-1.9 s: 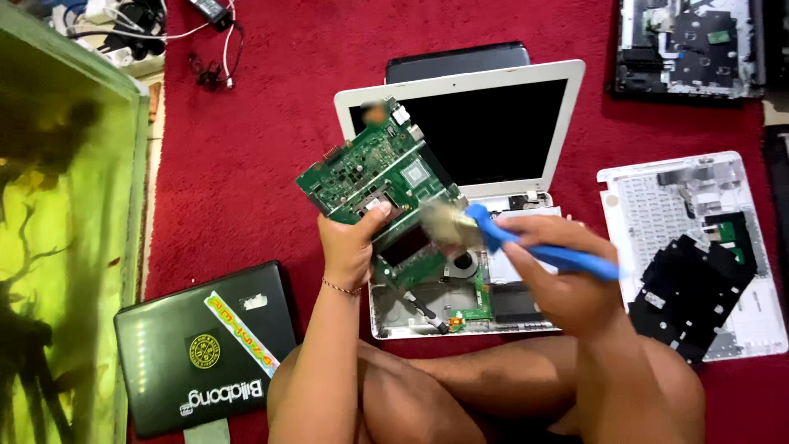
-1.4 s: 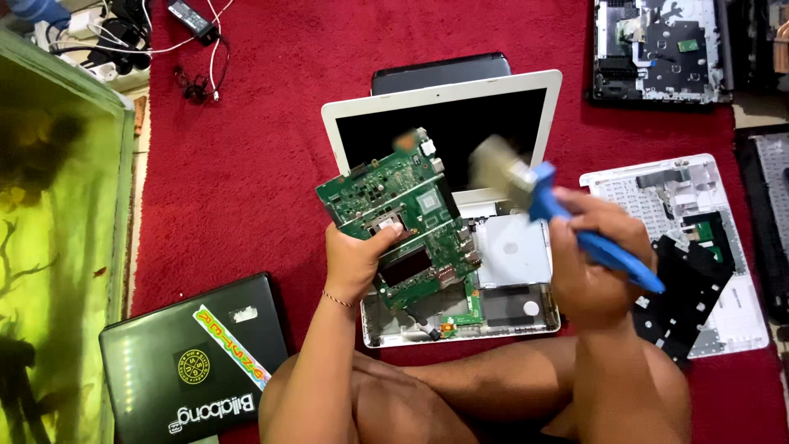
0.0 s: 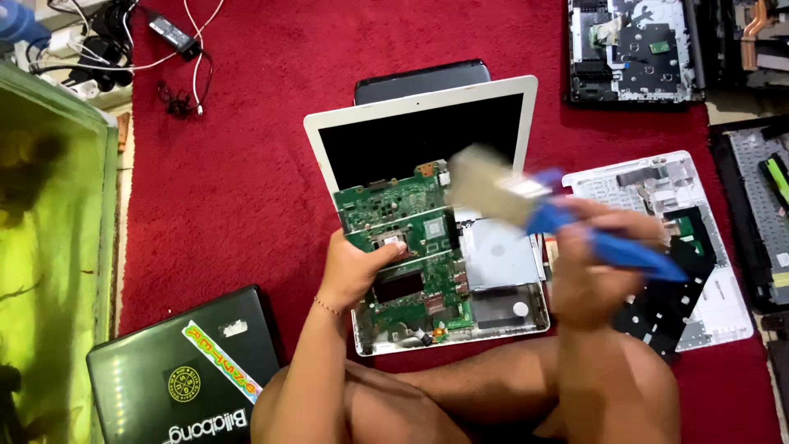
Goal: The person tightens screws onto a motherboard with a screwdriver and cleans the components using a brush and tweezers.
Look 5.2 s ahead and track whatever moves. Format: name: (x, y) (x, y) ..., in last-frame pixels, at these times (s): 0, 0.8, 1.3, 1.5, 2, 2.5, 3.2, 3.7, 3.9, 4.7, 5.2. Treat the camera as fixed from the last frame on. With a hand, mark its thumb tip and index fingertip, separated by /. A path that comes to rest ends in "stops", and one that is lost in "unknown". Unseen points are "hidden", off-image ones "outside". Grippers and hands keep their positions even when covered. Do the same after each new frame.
green laptop motherboard: (402, 244) (376, 230) (372, 225) (362, 222) (350, 214) (344, 210) (340, 214) (343, 213) (346, 213) (354, 213) (363, 215)
blue-handled paintbrush: (555, 220) (521, 226) (489, 215) (501, 247) (506, 202) (480, 222) (435, 235) (436, 256) (424, 264) (414, 265) (486, 222)
left hand: (407, 250)/(395, 235) (377, 234)/(370, 227) (373, 228)/(366, 220) (366, 225)/(356, 216) (352, 217)/(332, 206) (342, 224)/(323, 223) (329, 231)/(312, 234) (339, 235)/(322, 237) (346, 235)/(331, 237) (352, 227)/(331, 222) (360, 226)/(340, 221)
right hand: (564, 220)/(593, 232) (524, 225)/(549, 222) (501, 222)/(515, 222) (515, 233)/(541, 236) (508, 216)/(525, 227) (481, 230)/(497, 239) (454, 230)/(469, 234) (449, 242)/(463, 240) (438, 249)/(453, 246) (430, 264)/(446, 267) (485, 225)/(505, 238)

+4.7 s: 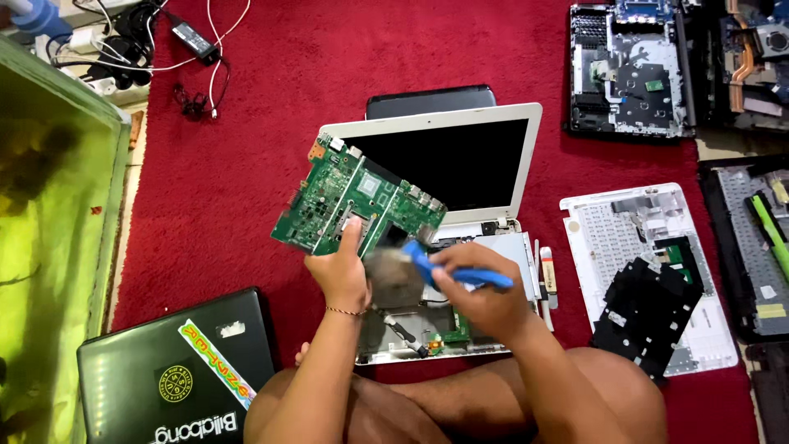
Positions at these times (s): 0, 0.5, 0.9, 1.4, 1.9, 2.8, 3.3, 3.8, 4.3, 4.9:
green laptop motherboard: (360, 220) (369, 222) (394, 239) (391, 236) (396, 231) (393, 227) (373, 223) (385, 219) (414, 247) (455, 287)
blue-handled paintbrush: (429, 266) (506, 227) (501, 249) (499, 255) (683, 225) (571, 241) stops
metal tweezers: (539, 265) (539, 265) (539, 265) (539, 265) (539, 265) (539, 265) (543, 279) (533, 277) (657, 233) (516, 268)
left hand: (357, 232)/(338, 227) (366, 232)/(346, 226) (371, 225)/(368, 228) (381, 225)/(370, 221) (396, 225)/(384, 217) (385, 219)/(359, 204) (360, 212)/(342, 204) (370, 219)/(359, 206) (395, 228)/(398, 223) (432, 261)/(430, 251)
right hand: (435, 271)/(450, 275) (490, 237)/(509, 250) (476, 246)/(495, 256) (475, 247)/(498, 253) (711, 195)/(722, 192) (562, 252)/(562, 241) (539, 262)/(543, 260) (552, 252)/(559, 258) (720, 239)/(701, 243) (485, 277)/(508, 255)

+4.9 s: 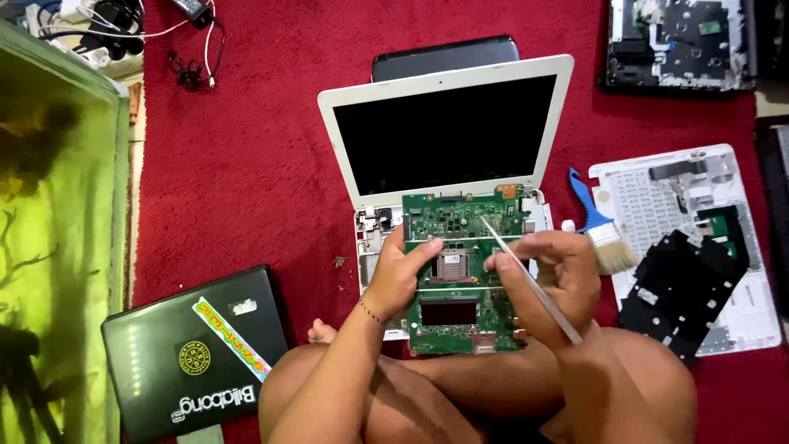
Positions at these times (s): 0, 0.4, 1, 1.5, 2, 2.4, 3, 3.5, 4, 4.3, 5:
green laptop motherboard: (466, 269) (472, 284) (468, 296) (465, 295) (460, 295) (461, 293) (463, 300) (463, 301) (463, 300) (463, 300) (460, 277)
metal tweezers: (530, 279) (491, 281) (496, 286) (497, 284) (519, 293) (496, 296) (495, 292) (496, 292) (509, 291) (497, 290) (501, 290)
left hand: (441, 241)/(440, 231) (414, 237)/(438, 227) (415, 245)/(440, 235) (414, 248)/(439, 238) (421, 240)/(448, 232) (416, 240)/(444, 228) (408, 254)/(432, 242) (407, 254)/(431, 241) (410, 251)/(435, 237) (414, 249)/(439, 235) (411, 229)/(432, 213)
right hand: (498, 262)/(525, 238) (464, 266)/(480, 257) (468, 268)/(473, 274) (470, 266)/(472, 266) (478, 273)/(483, 275) (466, 274)/(468, 277) (469, 276)/(468, 274) (469, 277)/(468, 274) (477, 270)/(475, 268) (468, 273)/(469, 269) (470, 270)/(472, 271)

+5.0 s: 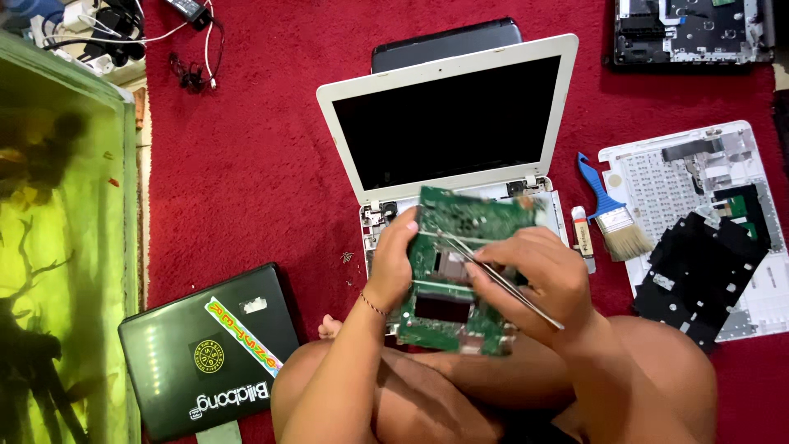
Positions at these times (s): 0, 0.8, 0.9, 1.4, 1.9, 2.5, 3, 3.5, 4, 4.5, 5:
green laptop motherboard: (466, 269) (475, 253) (477, 256) (478, 262) (479, 261) (463, 246) (478, 257) (481, 256) (463, 253) (461, 267) (448, 271)
metal tweezers: (502, 280) (486, 271) (493, 268) (493, 265) (494, 267) (492, 255) (506, 245) (509, 243) (508, 260) (519, 266) (516, 243)
left hand: (415, 222)/(436, 205) (423, 216)/(441, 201) (433, 225)/(443, 209) (436, 229)/(444, 216) (435, 229)/(443, 217) (431, 220)/(430, 202) (443, 232)/(432, 193) (447, 235)/(435, 193) (428, 226)/(415, 185) (425, 239)/(420, 204) (427, 232)/(425, 227)
right hand: (474, 261)/(475, 262) (462, 259)/(479, 264) (472, 255)/(487, 257) (475, 252)/(484, 258) (470, 260)/(479, 267) (476, 242)/(488, 247) (487, 228)/(497, 236) (490, 225)/(502, 234) (482, 245)/(498, 248) (499, 253)/(510, 261) (492, 234)/(504, 236)

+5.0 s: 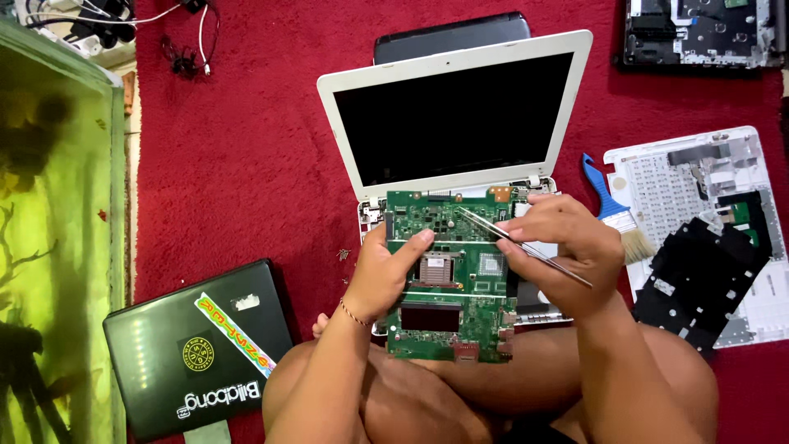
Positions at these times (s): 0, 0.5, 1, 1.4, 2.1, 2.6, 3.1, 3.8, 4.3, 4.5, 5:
metal tweezers: (525, 247) (513, 251) (510, 252) (519, 255) (496, 256) (547, 253) (505, 258) (499, 260) (482, 250) (483, 251) (537, 260)
right hand: (499, 236)/(513, 239) (488, 239)/(497, 244) (488, 238)/(496, 246) (490, 244)/(508, 248) (475, 244)/(482, 255) (520, 231)/(535, 242) (480, 245)/(492, 252) (480, 248)/(481, 257) (478, 254)/(470, 255) (486, 247)/(481, 246) (511, 249)/(530, 254)

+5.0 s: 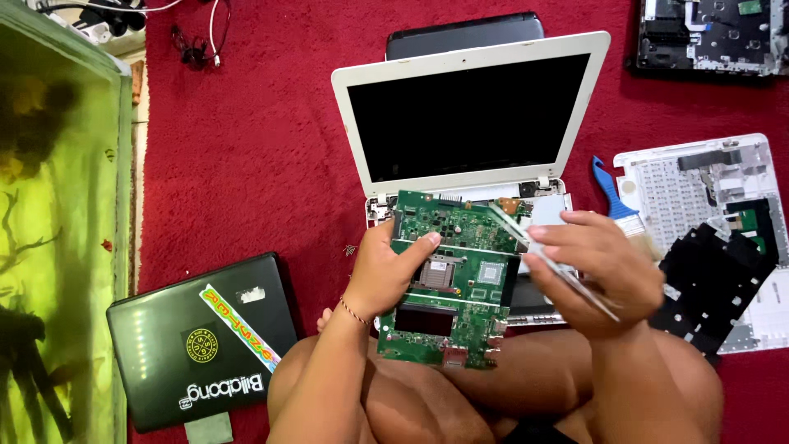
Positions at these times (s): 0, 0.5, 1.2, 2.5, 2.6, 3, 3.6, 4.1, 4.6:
green laptop motherboard: (451, 276) (451, 277) (461, 266) (463, 245) (464, 244) (459, 235) (419, 225) (465, 253) (466, 251)
metal tweezers: (554, 261) (516, 263) (501, 267) (493, 262) (493, 265) (478, 263) (618, 245) (509, 269) (512, 274)
left hand: (434, 235)/(435, 234) (442, 236)/(434, 241) (448, 228)/(441, 234) (441, 228)/(437, 241) (440, 229)/(437, 242) (445, 227)/(448, 237) (380, 219)/(382, 217) (434, 239)/(439, 246) (437, 242)/(441, 255)
right hand: (527, 249)/(547, 255) (492, 253)/(503, 259) (481, 255)/(485, 261) (467, 247)/(482, 254) (465, 247)/(480, 255) (460, 245)/(468, 255) (594, 218)/(618, 230) (485, 262)/(499, 266) (488, 260)/(502, 268)

